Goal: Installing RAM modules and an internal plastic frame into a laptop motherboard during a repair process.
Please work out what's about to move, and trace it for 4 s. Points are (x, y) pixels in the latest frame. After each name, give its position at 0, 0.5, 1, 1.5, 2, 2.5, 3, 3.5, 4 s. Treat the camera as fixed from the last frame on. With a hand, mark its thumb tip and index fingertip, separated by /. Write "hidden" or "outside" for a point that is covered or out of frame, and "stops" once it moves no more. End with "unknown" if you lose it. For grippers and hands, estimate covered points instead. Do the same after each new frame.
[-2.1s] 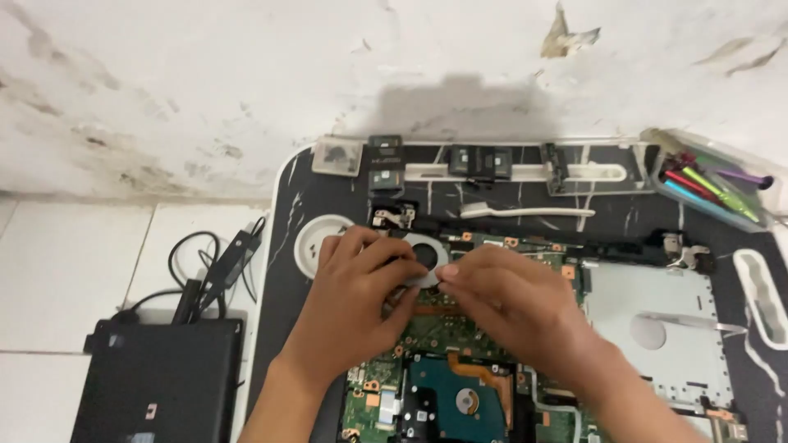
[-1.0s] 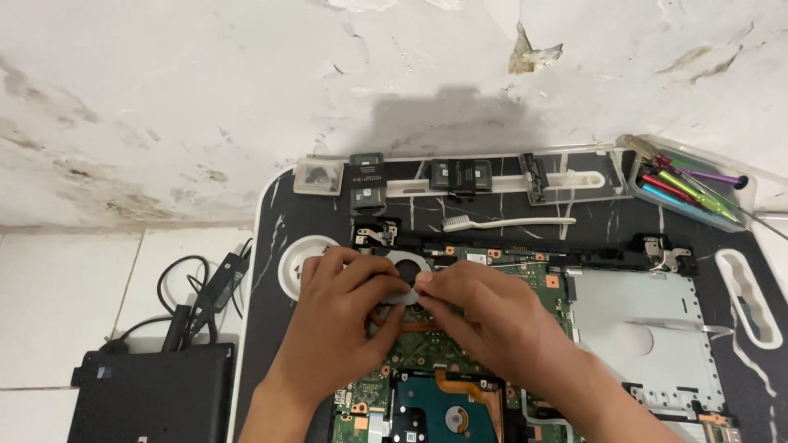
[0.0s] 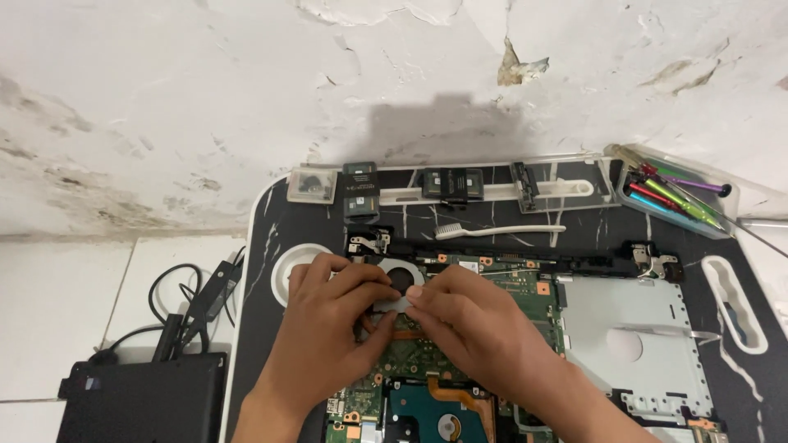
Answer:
right hand: (416, 322)/(405, 284) (413, 325)/(407, 296) (423, 319)/(421, 294) (427, 321)/(423, 288) (429, 327)/(414, 292) (428, 330)/(420, 294) (426, 328)/(418, 292) (422, 337)/(412, 303) (419, 330)/(409, 299)

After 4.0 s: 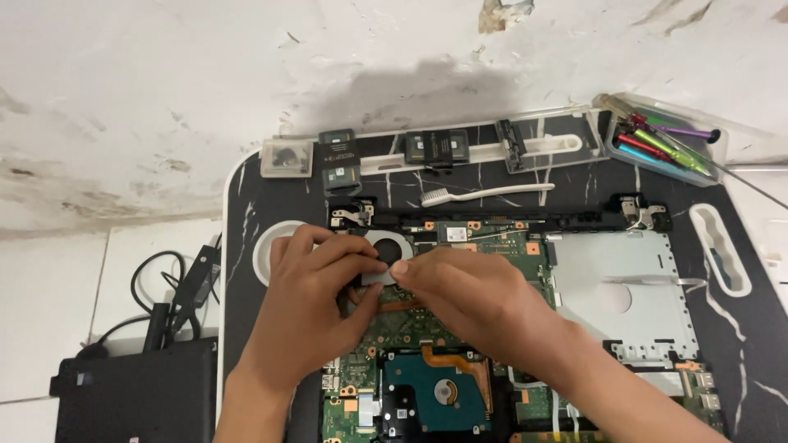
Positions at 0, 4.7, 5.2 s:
left hand: (383, 288)/(383, 271) (247, 246)/(209, 204) (293, 260)/(289, 254)

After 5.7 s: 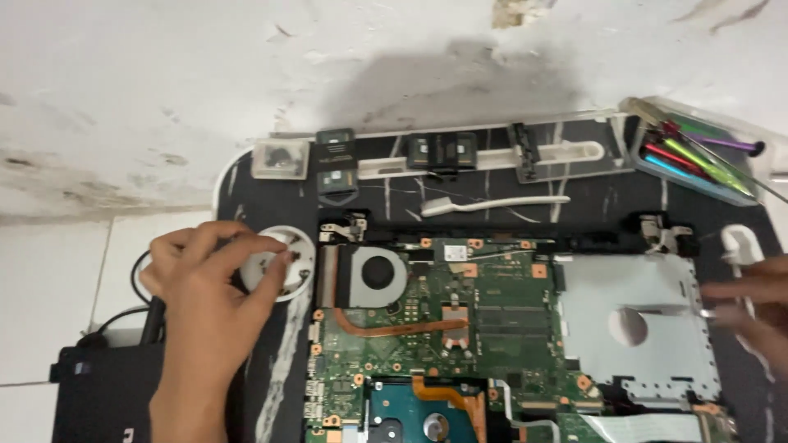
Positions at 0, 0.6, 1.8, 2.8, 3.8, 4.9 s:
metal tweezers: (671, 311) (727, 302) (771, 329) stops
black and clear plastic RAM case: (441, 153) (441, 153) (441, 153) (441, 153) (450, 147) (536, 260)
thin black plastic strip: hidden hidden hidden (593, 195) (628, 207) (640, 208)
left hand: (286, 259)/(285, 253) (276, 262)/(280, 252) (271, 255)/(277, 250) (271, 252)/(278, 243) (422, 178)/(445, 141) (503, 257)/(517, 257)
right hand: (706, 309)/(699, 293) (708, 308)/(711, 287) (763, 254)/(734, 226) (623, 201)/(606, 189) (642, 205)/(630, 177) (574, 263)/(585, 225)

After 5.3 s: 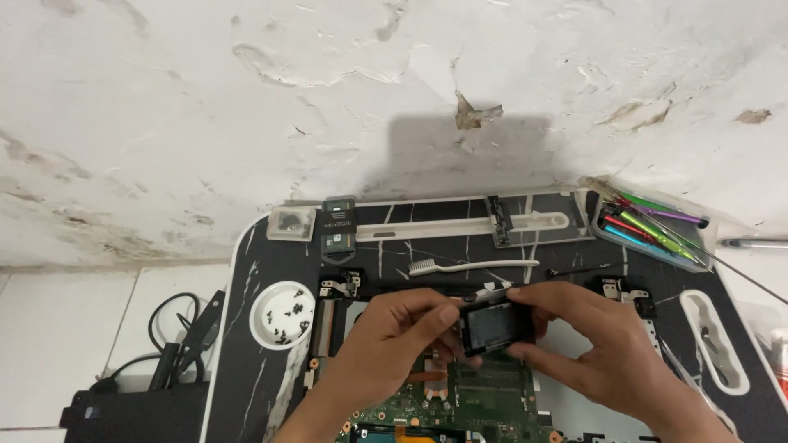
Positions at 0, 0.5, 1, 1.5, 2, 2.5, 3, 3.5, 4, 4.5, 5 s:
black and clear plastic RAM case: (496, 325) (494, 325) (497, 323) (500, 334) (503, 356) (407, 208) (421, 223) stops
green RAM module: hidden hidden (495, 298) (492, 311) (500, 335) (607, 241) (568, 299) (500, 320) (538, 354) (490, 334) (503, 344)
left hand: (453, 308)/(474, 317) (458, 306)/(477, 314) (443, 296)/(459, 289) (441, 299)/(460, 298) (458, 313)/(474, 312) (377, 241)/(379, 211) (439, 301)/(443, 266) (464, 323)/(468, 293) (486, 341)/(493, 294) (462, 320)/(459, 318) (492, 361)/(496, 335)
right hand: (516, 349)/(515, 294) (517, 344)/(509, 300) (539, 336)/(541, 340) (532, 363)/(517, 307) (520, 342)/(523, 319) (623, 263)/(639, 258) (605, 288)/(601, 268) (553, 336)/(543, 287) (548, 330)/(540, 309) (528, 347)/(509, 321) (518, 339)/(498, 326)

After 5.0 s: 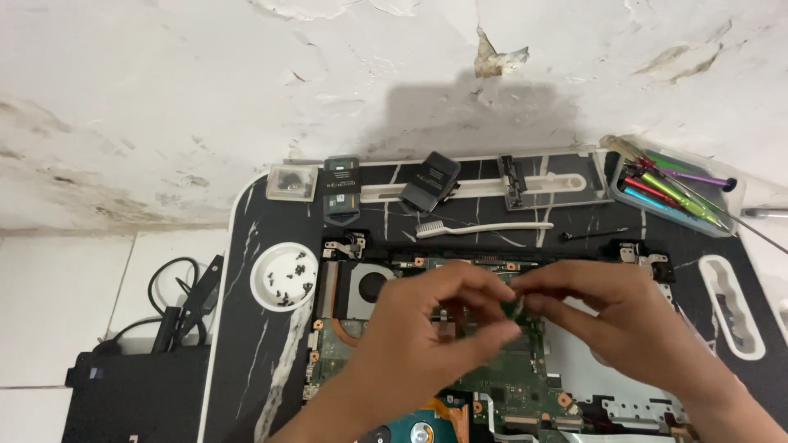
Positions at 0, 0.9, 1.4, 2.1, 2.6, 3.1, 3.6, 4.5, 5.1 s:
green RAM module: (517, 308) (521, 314) (500, 308) (498, 312) stops
left hand: (510, 324)/(513, 297) (551, 355)/(510, 285) (482, 319)/(488, 288) (476, 310)/(487, 300) (477, 325)/(481, 299) (472, 331)/(475, 300) (474, 329)/(472, 298) (472, 331)/(467, 289) (364, 204)/(326, 188)
right hand: (531, 303)/(510, 289) (541, 321)/(529, 258) (525, 313)/(512, 277) (525, 313)/(503, 303) (530, 338)/(505, 301) (534, 341)/(517, 305) (531, 339)/(516, 309) (540, 345)/(516, 298) (544, 321)/(524, 294)

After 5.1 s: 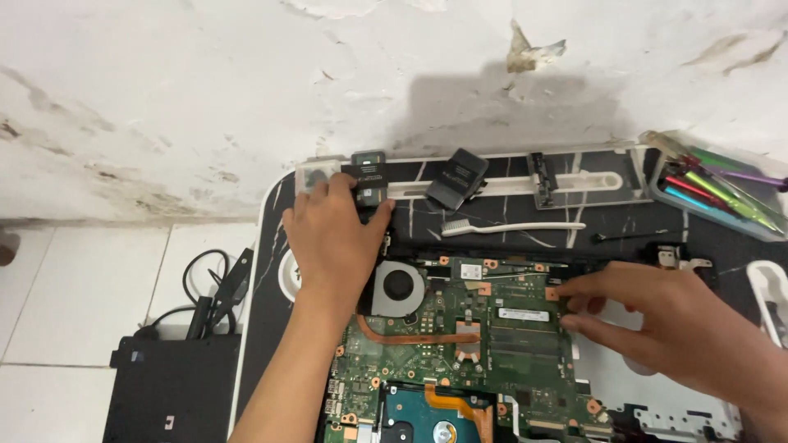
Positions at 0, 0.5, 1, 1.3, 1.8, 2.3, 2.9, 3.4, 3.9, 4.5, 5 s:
black and clear plastic RAM case: (369, 182) (456, 245) (564, 304) (562, 303) (548, 278) (518, 280) (528, 290) (503, 264) (380, 185) stops
green RAM module: hidden hidden hidden hidden (580, 279) (568, 300) (553, 325) (623, 308) (623, 279) (547, 341) (537, 357)
left hand: (389, 201)/(351, 185) (464, 274)/(465, 256) (561, 351)/(561, 273) (559, 347)/(556, 269) (509, 305)/(518, 240) (489, 292)/(493, 238) (489, 286)/(518, 264) (456, 263)/(473, 232) (397, 217)/(400, 181) (525, 353)/(533, 329) (542, 337)/(544, 318)
right hand: (574, 324)/(552, 296) (584, 315)/(574, 255) (572, 337)/(580, 253) (577, 332)/(578, 249) (598, 287)/(577, 248) (564, 309)/(553, 288) (564, 321)/(568, 296) (577, 305)/(591, 297) (597, 294)/(576, 238) (557, 361)/(542, 331) (569, 332)/(563, 297)

